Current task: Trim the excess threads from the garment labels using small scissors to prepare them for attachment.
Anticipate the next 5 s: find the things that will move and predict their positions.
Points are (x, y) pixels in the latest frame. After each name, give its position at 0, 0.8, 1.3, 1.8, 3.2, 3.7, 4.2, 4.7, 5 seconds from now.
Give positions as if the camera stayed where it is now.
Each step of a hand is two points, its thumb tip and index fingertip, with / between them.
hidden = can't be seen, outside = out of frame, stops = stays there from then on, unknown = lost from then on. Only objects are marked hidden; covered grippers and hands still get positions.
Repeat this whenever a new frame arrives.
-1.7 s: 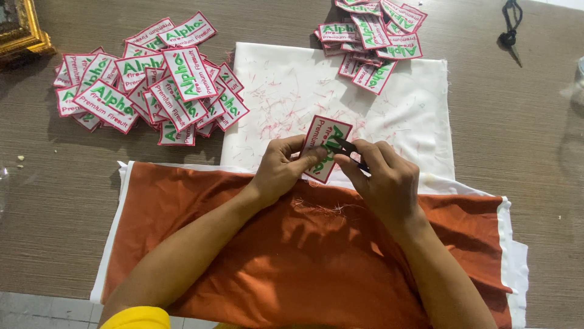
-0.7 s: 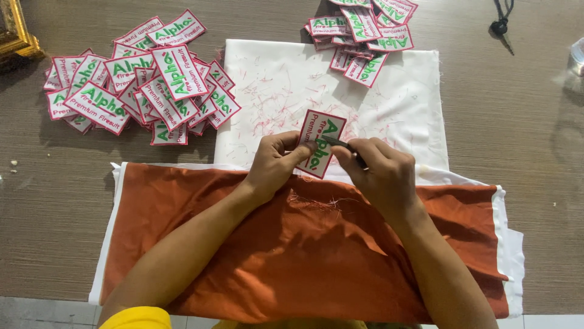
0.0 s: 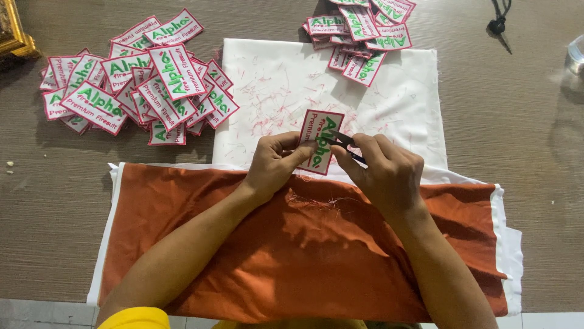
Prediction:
small dark thread snips: (350, 146) (344, 145) (347, 147) (363, 144) (401, 136) (414, 132) (365, 133) (345, 141) (338, 147)
red-bordered Alpha label: (318, 142) (316, 144) (318, 142) (320, 143) (347, 128) (356, 121) (327, 132) (314, 123) (317, 130)
left hand: (319, 144)/(324, 142) (318, 148)/(321, 147) (319, 145)/(323, 144) (321, 143)/(326, 142) (328, 161)/(330, 155) (302, 129)/(295, 97) (320, 143)/(320, 129) (320, 145)/(316, 125) (322, 146)/(321, 126)
right hand: (334, 146)/(354, 144) (334, 146)/(350, 142) (334, 149)/(349, 145) (342, 137)/(353, 141) (356, 129)/(381, 140) (369, 124)/(396, 138) (363, 138)/(365, 133) (336, 141)/(353, 133) (329, 147)/(345, 140)

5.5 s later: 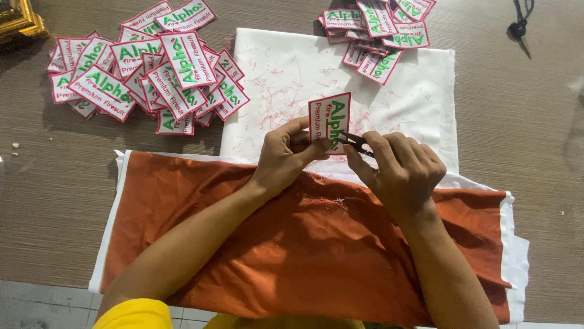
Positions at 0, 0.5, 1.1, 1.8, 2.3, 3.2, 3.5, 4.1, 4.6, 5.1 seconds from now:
small dark thread snips: (358, 143) (358, 146) (353, 148) (353, 149) (365, 146) (360, 143) (357, 142) (345, 142) (341, 146) (339, 146)
red-bordered Alpha label: (329, 124) (329, 128) (332, 132) (334, 130) (333, 131) (329, 119) (325, 117) (219, 19) (168, 60) (165, 50)
left hand: (332, 142)/(329, 119) (333, 146)/(333, 124) (335, 150)/(334, 132) (335, 151)/(333, 123) (332, 150)/(328, 117) (334, 140)/(328, 130) (329, 135)/(324, 128) (225, 44)/(209, 32) (227, 112)/(203, 70) (210, 41)/(201, 38)
right hand: (349, 142)/(366, 138) (348, 145)/(366, 139) (352, 148)/(362, 143) (346, 151)/(362, 144) (351, 146)/(366, 141) (335, 151)/(340, 150) (336, 148)/(337, 150) (327, 147)/(330, 151) (324, 152)/(326, 151) (324, 152)/(327, 158)

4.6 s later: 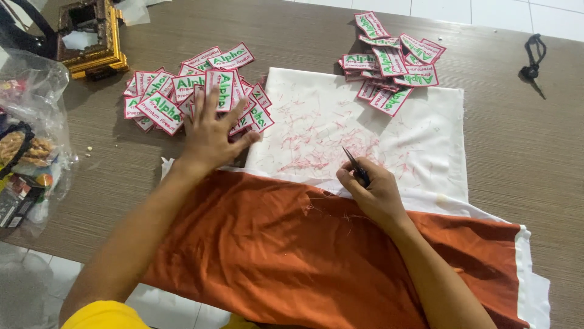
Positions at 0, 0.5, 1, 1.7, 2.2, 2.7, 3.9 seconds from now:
small dark thread snips: (357, 168) (355, 168) (355, 165) (405, 157) (418, 143) (400, 145) (389, 156)
red-bordered Alpha label: (222, 90) (220, 83) (219, 76) stops
red-bordered Alpha label: (391, 99) (391, 99) (391, 99) (399, 102) (408, 118) (369, 134) (371, 141)
left hand: (261, 133)/(246, 100) (253, 78)/(247, 76) (293, 54)/(254, 76) (384, 110)/(378, 102) (383, 135)/(371, 129) (353, 139)/(352, 127) (341, 145)/(343, 145)
right hand: (340, 172)/(343, 173) (341, 173)/(343, 178) (340, 170)/(343, 176) (400, 141)/(389, 154) (395, 131)/(400, 137) (379, 135)/(382, 132) (380, 145)/(381, 148)

